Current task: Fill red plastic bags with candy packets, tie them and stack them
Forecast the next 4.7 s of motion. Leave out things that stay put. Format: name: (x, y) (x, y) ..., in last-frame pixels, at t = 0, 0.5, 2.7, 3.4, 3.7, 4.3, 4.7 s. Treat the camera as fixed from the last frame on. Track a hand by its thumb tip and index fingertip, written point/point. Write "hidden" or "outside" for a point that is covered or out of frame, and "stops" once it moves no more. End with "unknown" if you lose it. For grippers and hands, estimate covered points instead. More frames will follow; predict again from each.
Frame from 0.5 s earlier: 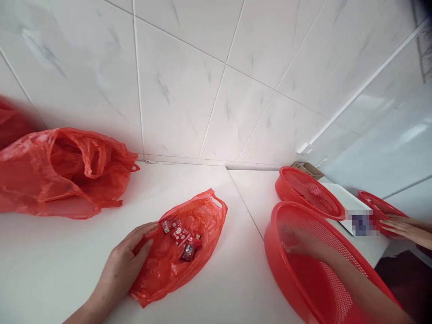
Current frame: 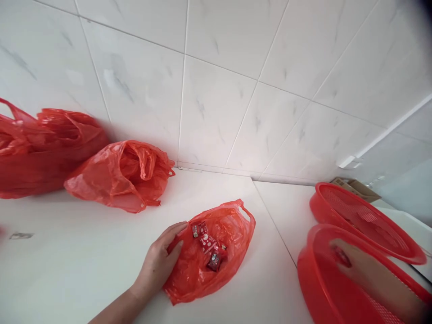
small red plastic bag: (211, 251) (209, 251) (204, 230) (201, 229) (182, 241) (206, 232) (202, 235)
left hand: (178, 240)/(188, 226) (177, 242)/(190, 228) (205, 216)/(203, 211) unknown

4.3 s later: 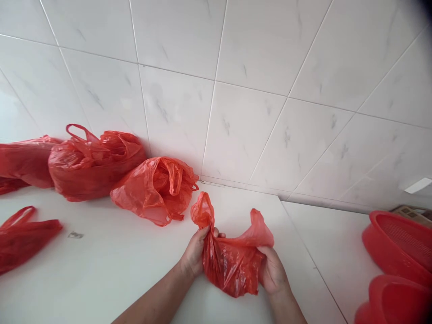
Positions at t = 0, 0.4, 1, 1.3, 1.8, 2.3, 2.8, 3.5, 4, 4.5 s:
small red plastic bag: (232, 259) (226, 263) (235, 263) (233, 264) (235, 278) (239, 277) (234, 277) (232, 283) (242, 285) (243, 282)
left hand: (213, 225)/(213, 237) (219, 228)/(216, 242) (216, 223)/(215, 233) (219, 224)/(217, 239) (242, 248)/(240, 251) (248, 277)/(229, 222) (226, 229)/(233, 223) (238, 247)/(248, 246) (234, 255)/(251, 247) (233, 256)/(251, 248)
right hand: (259, 242)/(251, 239) (235, 244)/(232, 238) (272, 231)/(260, 251) (246, 238)/(239, 228) (237, 242)/(237, 252) (235, 241)/(240, 250) (253, 235)/(233, 245) (236, 249)/(237, 241) (237, 249)/(235, 245) (248, 250)/(241, 237)

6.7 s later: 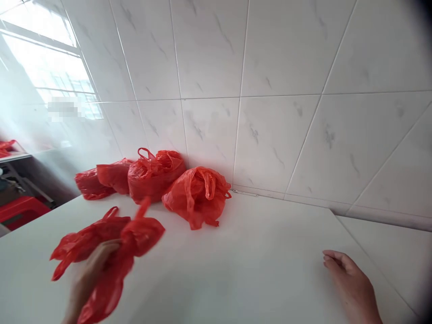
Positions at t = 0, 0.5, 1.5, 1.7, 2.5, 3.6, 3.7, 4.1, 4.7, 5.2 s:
small red plastic bag: (195, 276) (107, 252) (107, 252) (107, 252) (107, 252) (107, 252) (107, 252) (107, 252) hidden hidden
red plastic bag stuffed with spare bags: (197, 196) (197, 196) (209, 196) (211, 210) (220, 224) (198, 194) stops
small red plastic bag: hidden hidden hidden hidden (253, 268) (292, 252) (284, 252) (284, 265) (288, 257) (288, 266)
right hand: (326, 258)/(324, 255) (326, 258)/(323, 256) (323, 254)/(319, 252) (288, 259)/(287, 251) (275, 265)/(276, 277) (339, 255)/(323, 247) (340, 259)/(318, 246) (318, 279)/(317, 270) (349, 275)/(338, 272) (330, 270)/(319, 262)

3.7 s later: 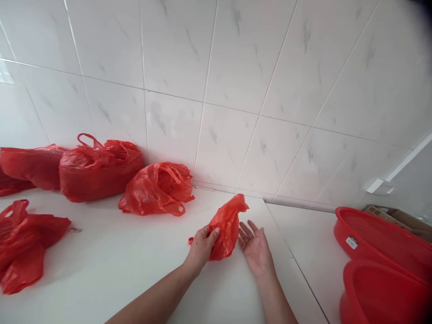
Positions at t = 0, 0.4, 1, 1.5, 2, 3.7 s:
small red plastic bag: (225, 229) (224, 238) (228, 233) (226, 239) (233, 241) (232, 272)
left hand: (219, 229)/(223, 235) (203, 220)/(205, 225) (212, 244)/(222, 229) (208, 229)/(209, 235) (212, 229)/(209, 238) (216, 265)/(230, 256)
right hand: (258, 227)/(248, 222) (244, 243)/(245, 238) (262, 238)/(258, 237) (251, 235)/(247, 232) (239, 238)/(238, 240) unknown

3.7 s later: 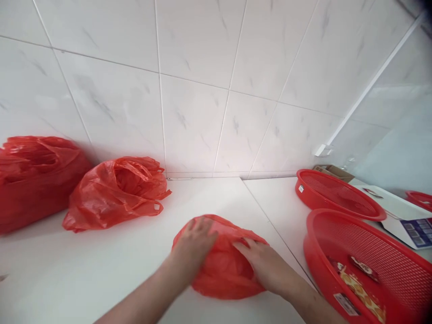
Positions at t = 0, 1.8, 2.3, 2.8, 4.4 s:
small red plastic bag: (223, 258) (218, 227) (219, 228) stops
yellow and dark candy packets: (361, 283) hidden hidden (302, 207) (217, 225)
left hand: (205, 257)/(218, 244) (188, 237)/(190, 231) (188, 237)/(190, 233) (190, 241)/(192, 234) (194, 242)/(195, 234)

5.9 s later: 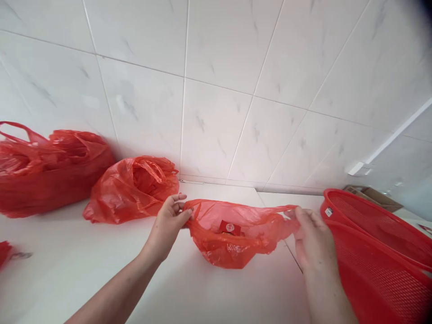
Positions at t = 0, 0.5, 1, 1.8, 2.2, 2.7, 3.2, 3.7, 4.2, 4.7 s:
small red plastic bag: (233, 234) (234, 217) (227, 230) (225, 220) (221, 228) (218, 238) (213, 244) (211, 253) (210, 257) (210, 266)
left hand: (194, 207)/(187, 198) (212, 178)/(213, 160) (233, 167)/(242, 151) (205, 232)/(200, 210) (195, 212)/(199, 213) (208, 226)/(206, 202) (196, 210)/(205, 220) (199, 216)/(198, 227) (203, 217)/(205, 229) (217, 232)/(218, 232)
right hand: (297, 208)/(294, 214) (315, 200)/(314, 203) (288, 197)/(282, 203) (248, 224)/(252, 203) (248, 220)/(242, 214) (241, 226)/(235, 208) (254, 214)/(248, 219) (233, 220)/(231, 238) (233, 236)/(220, 240) (213, 234)/(210, 223)

